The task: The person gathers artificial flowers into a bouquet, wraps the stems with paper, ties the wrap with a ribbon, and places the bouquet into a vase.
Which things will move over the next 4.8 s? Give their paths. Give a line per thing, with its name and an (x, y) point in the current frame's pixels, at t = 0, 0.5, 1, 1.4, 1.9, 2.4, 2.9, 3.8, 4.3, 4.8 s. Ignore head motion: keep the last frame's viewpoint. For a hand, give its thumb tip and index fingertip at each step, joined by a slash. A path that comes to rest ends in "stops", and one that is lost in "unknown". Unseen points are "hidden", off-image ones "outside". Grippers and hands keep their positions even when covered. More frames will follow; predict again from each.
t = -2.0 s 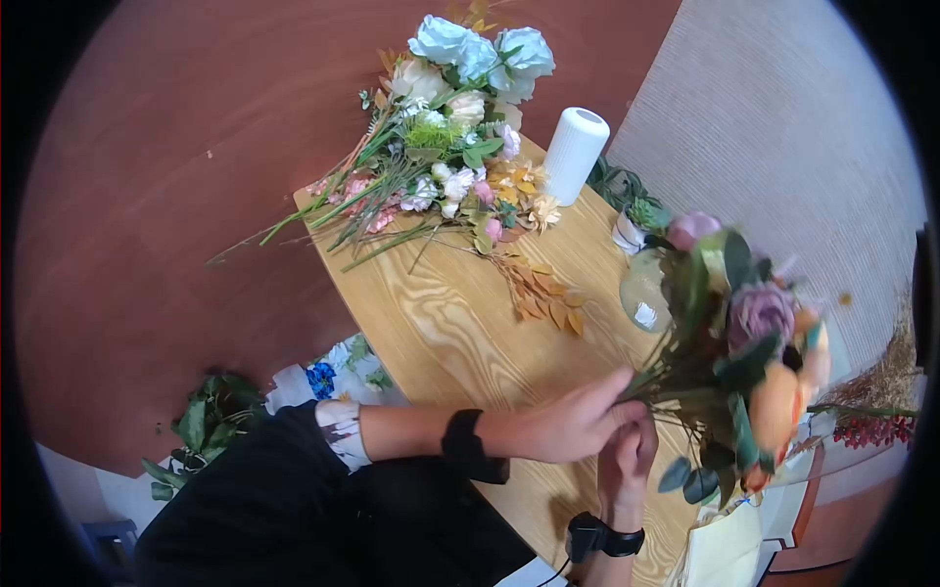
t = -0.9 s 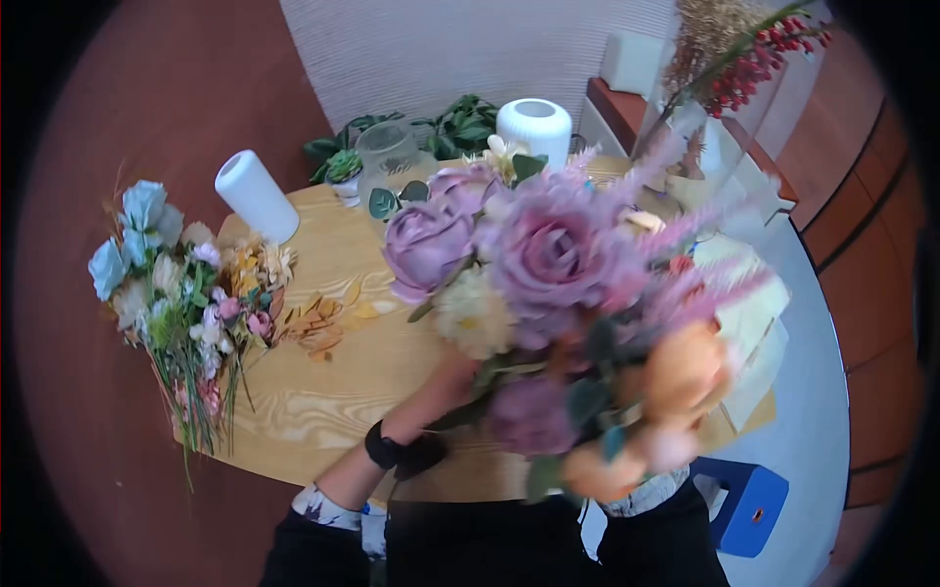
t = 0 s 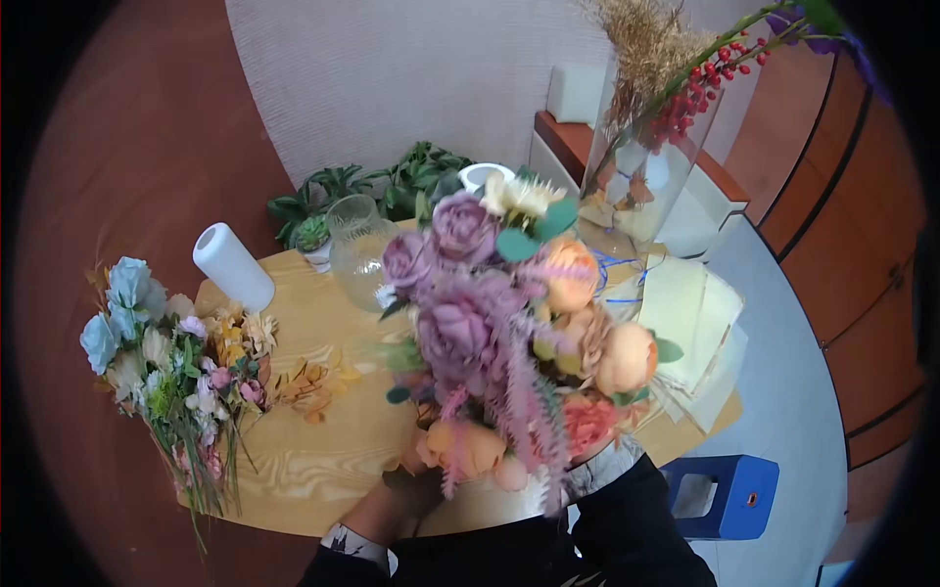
bouquet with orange-red roses: (536, 345) (542, 332) (521, 364) (518, 396) (572, 398) (557, 404) (563, 410) (580, 386) (549, 385) (575, 394)
purple rose bunch: (455, 293) (475, 292) (443, 356) (420, 393) (334, 373) (394, 373) stops
peach peony bunch: (477, 448) (540, 449) (566, 350) (550, 376) (546, 382) (535, 393) (528, 397) (409, 363) (390, 382) (379, 394)
pink lavender sprig bunch: (529, 382) (581, 368) (504, 290) (487, 344) (380, 357) (444, 399) stops
single cream flower stem: (426, 324) (435, 335) (443, 347) (409, 368) (368, 385) (334, 400) (325, 399) stops
left hand: (440, 444)/(437, 433) (464, 401)/(457, 380) (457, 467)/(454, 433) (449, 474)/(456, 469) (369, 444)/(376, 438) (345, 456)/(355, 446) (452, 490)/(453, 472) (392, 474)/(407, 472) (440, 476)/(443, 467) (436, 469)/(440, 456)
right hand: (488, 369)/(497, 353) (534, 415)/(540, 397) (452, 425)/(441, 423) (463, 469)/(452, 459) (531, 444)/(516, 457) (528, 435)/(511, 433) (533, 449)/(501, 437) (548, 443)/(532, 469) (547, 452)/(508, 449) (541, 456)/(517, 460)

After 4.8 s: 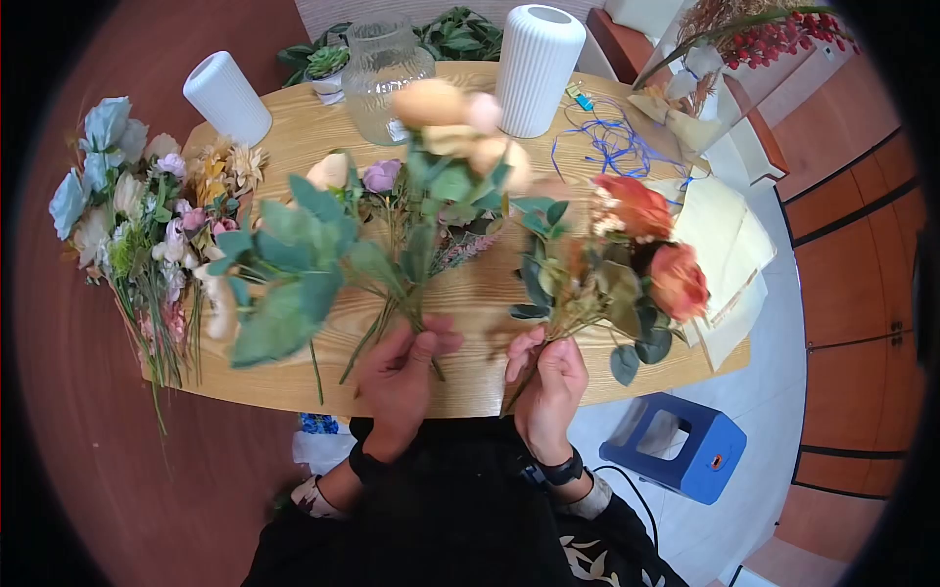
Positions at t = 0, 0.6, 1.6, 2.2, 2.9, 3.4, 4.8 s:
bouquet with orange-red roses: (617, 271) (606, 272) (598, 259) (584, 242) (656, 282) (658, 287) (618, 306)
purple rose bunch: (382, 183) (382, 183) (382, 183) (382, 183) (399, 185) (354, 196) (401, 176)
peach peony bunch: (374, 227) (446, 239) (451, 241) (492, 219) (623, 227) (623, 231) (493, 237)
left hand: (430, 333)/(436, 318) (488, 360)/(498, 336) (486, 355)/(487, 330) (507, 360)/(519, 346) (386, 306)/(381, 296) (359, 289)/(355, 279) (452, 330)/(455, 325)
right hand: (562, 340)/(530, 339) (533, 330)/(507, 325) (526, 325)/(497, 317) (522, 331)/(515, 347) (568, 332)/(557, 332) (568, 334)/(558, 334) (502, 357)/(498, 343)

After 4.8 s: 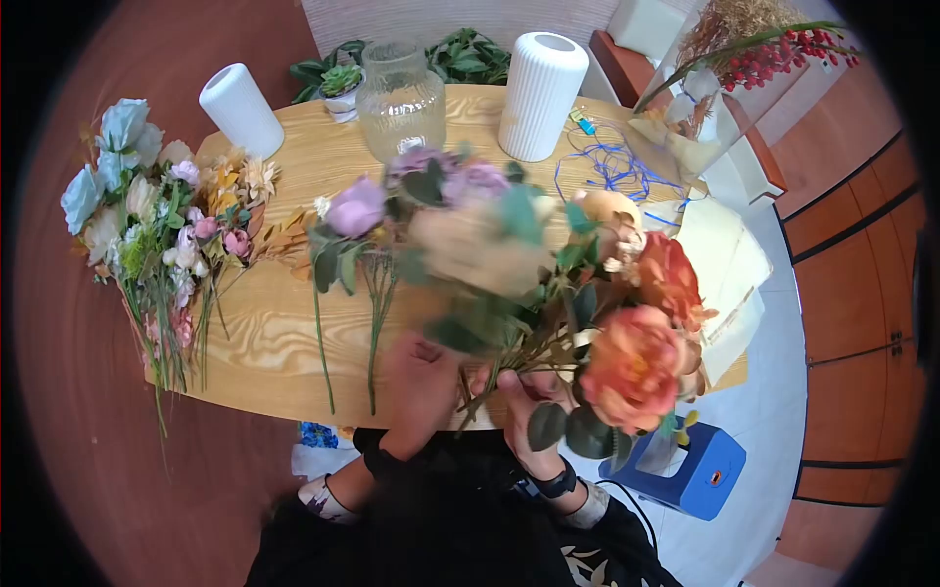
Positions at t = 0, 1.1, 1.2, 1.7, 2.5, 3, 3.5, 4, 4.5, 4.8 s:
bouquet with orange-red roses: (617, 323) (602, 345) (610, 352) (581, 320) (618, 340) (616, 334) (578, 288) (601, 302) (609, 310) (641, 294)
purple rose bunch: (419, 198) (427, 215) (442, 215) (405, 211) (374, 214) (366, 220) (353, 246) (436, 218) (477, 189) (535, 181)
peach peony bunch: (499, 257) (461, 305) (476, 305) (441, 271) (425, 260) (418, 265) (426, 289) (525, 272) (575, 239) (612, 234)
pink lavender sprig bunch: (382, 271) (382, 271) (382, 271) (382, 271) (382, 271) (382, 271) (382, 271) (382, 271) (382, 271) (386, 233)
left hand: (458, 345)/(460, 341) (452, 372)/(451, 384) (451, 377)/(454, 381) (483, 369)/(488, 347) (482, 362)/(475, 338) (460, 348)/(455, 327) (480, 364)/(473, 355) (483, 357)/(482, 344) (393, 336)/(388, 313) (380, 346)/(368, 334)
right hand: (507, 371)/(503, 358) (485, 380)/(488, 381) (498, 382)/(495, 378) (504, 387)/(502, 376) (511, 383)/(508, 381) (504, 382)/(501, 372) (492, 362)/(501, 387) (484, 384)/(501, 387) (497, 364)/(504, 355) (524, 355)/(530, 344)

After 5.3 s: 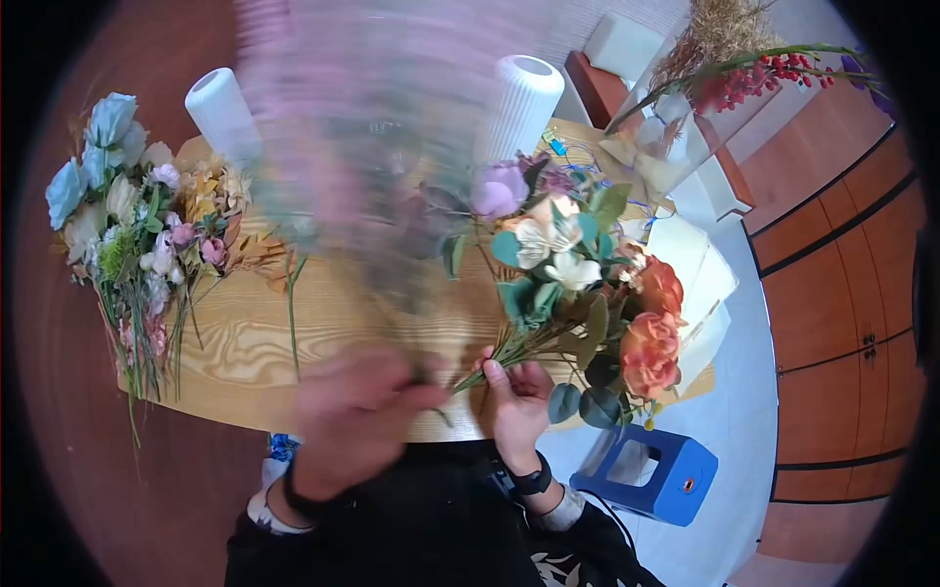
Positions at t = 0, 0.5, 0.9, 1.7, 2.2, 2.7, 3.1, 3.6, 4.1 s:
bouquet with orange-red roses: (609, 316) (603, 317) (605, 326) (594, 319) (590, 316) (563, 315) (546, 306) (562, 289) (559, 268)
purple rose bunch: (502, 194) (429, 203) (426, 212) (400, 195) (376, 219) (390, 233) (398, 245) (476, 207) (467, 216)
peach peony bunch: (551, 257) (487, 256) (485, 270) (455, 243) (430, 261) (461, 280) (476, 268) (559, 244) (553, 239)
pink lavender sprig bunch: (382, 132) (577, 208) (590, 225) (545, 209) (524, 209) (553, 201) (548, 192) (590, 166) (584, 156)
left hand: (426, 390)/(420, 376) (494, 371)/(488, 361) (484, 378)/(489, 365) (469, 366)/(463, 358) (465, 371)/(458, 332) (464, 372)/(465, 354) (467, 369)/(468, 354) (414, 370)/(411, 347) (180, 337)/(175, 332)
right hand: (488, 364)/(495, 365) (486, 373)/(493, 380) (483, 373)/(488, 378) (477, 369)/(476, 381) (479, 370)/(487, 389) (466, 379)/(468, 369) (453, 401)/(463, 361) (454, 379)/(457, 358) (472, 373)/(487, 337)

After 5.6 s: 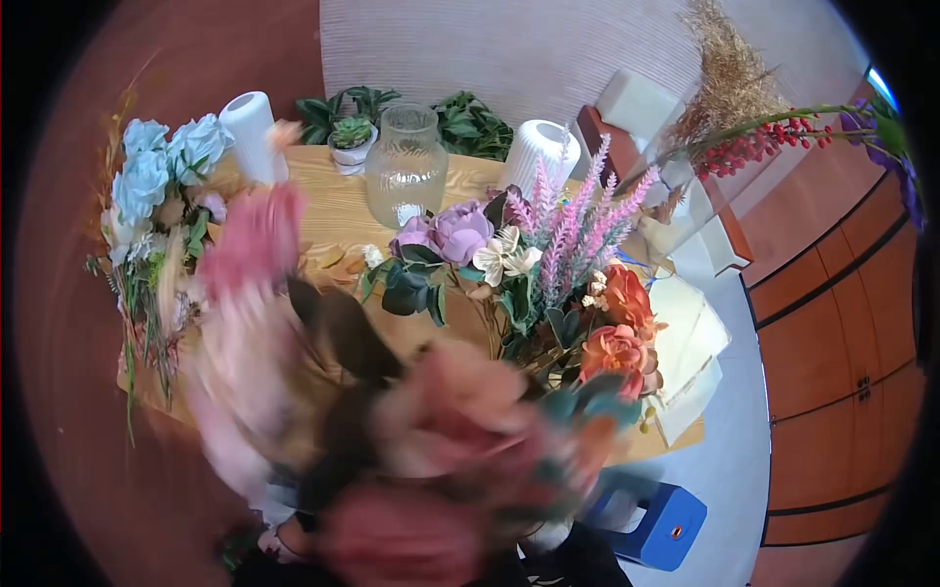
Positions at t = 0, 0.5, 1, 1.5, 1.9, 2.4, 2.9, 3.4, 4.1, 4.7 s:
bouquet with orange-red roses: (580, 316) (569, 324) (541, 348) (532, 351) (497, 352) (485, 374) (489, 361) (491, 360) (504, 341) (489, 356)
purple rose bunch: (441, 242) (450, 216) (419, 224) (403, 232) (329, 287) (328, 371) (355, 361) (362, 377) (405, 296) (395, 299)
peach peony bunch: (507, 261) (479, 257) (453, 260) (446, 272) (546, 253) (470, 257) (473, 253) (477, 235) (529, 225) (527, 252)
pink lavender sprig bunch: (576, 227) (549, 211) (538, 230) (544, 242) (484, 268) (439, 438) (455, 457) (470, 472) (485, 394) (440, 420)
pink rose bunch: (389, 411) (462, 337) (443, 347) (441, 357) (435, 436) (515, 498) (543, 462) (561, 434) (457, 456) (450, 463)
left hand: (370, 417)/(379, 396) (445, 417)/(440, 389) (442, 414)/(426, 380) (431, 398)/(412, 366) (396, 473)/(382, 445) (398, 474)/(386, 446) (452, 399)/(439, 372) (464, 415)/(453, 390) (472, 396)/(460, 374) (459, 406)/(448, 386)
right hand: (468, 407)/(467, 397) (439, 435)/(436, 411) (443, 430)/(440, 406) (437, 442)/(434, 410) (444, 405)/(440, 377) (458, 370)/(451, 347) (467, 368)/(458, 353) (481, 346)/(469, 339) (517, 315)/(499, 324) (518, 313)/(500, 335)

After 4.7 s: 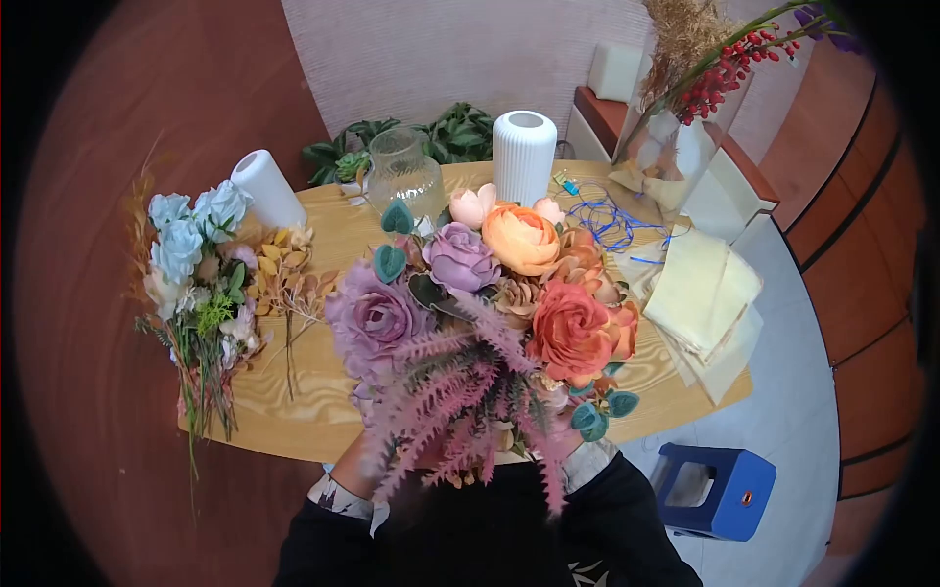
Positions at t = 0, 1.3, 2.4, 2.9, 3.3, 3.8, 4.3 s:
bouquet with orange-red roses: (499, 338) (569, 213) hidden (584, 358) (589, 353) (578, 402) (581, 393)
purple rose bunch: (404, 301) (622, 142) hidden (496, 364) (522, 357) (507, 438) (525, 427)
peach peony bunch: (514, 235) (464, 173) hidden (611, 288) (630, 282) (617, 360) (619, 332)
pink lavender sprig bunch: (463, 404) hidden hidden (549, 483) (585, 474) (564, 531) (588, 519)
single cream flower stem: hidden hidden (398, 301) (293, 321) (301, 303) (445, 348) (479, 323)
pink rose bunch: (485, 448) (552, 132) hidden hidden hidden hidden hidden
left hand: (482, 391)/(472, 375) (477, 377)/(484, 410) (418, 414)/(413, 407) (400, 384)/(399, 372) (404, 372)/(408, 361) (475, 379)/(485, 351) (471, 369)/(494, 340)
right hand: (511, 290)/(501, 314) (524, 267)/(523, 330) unknown

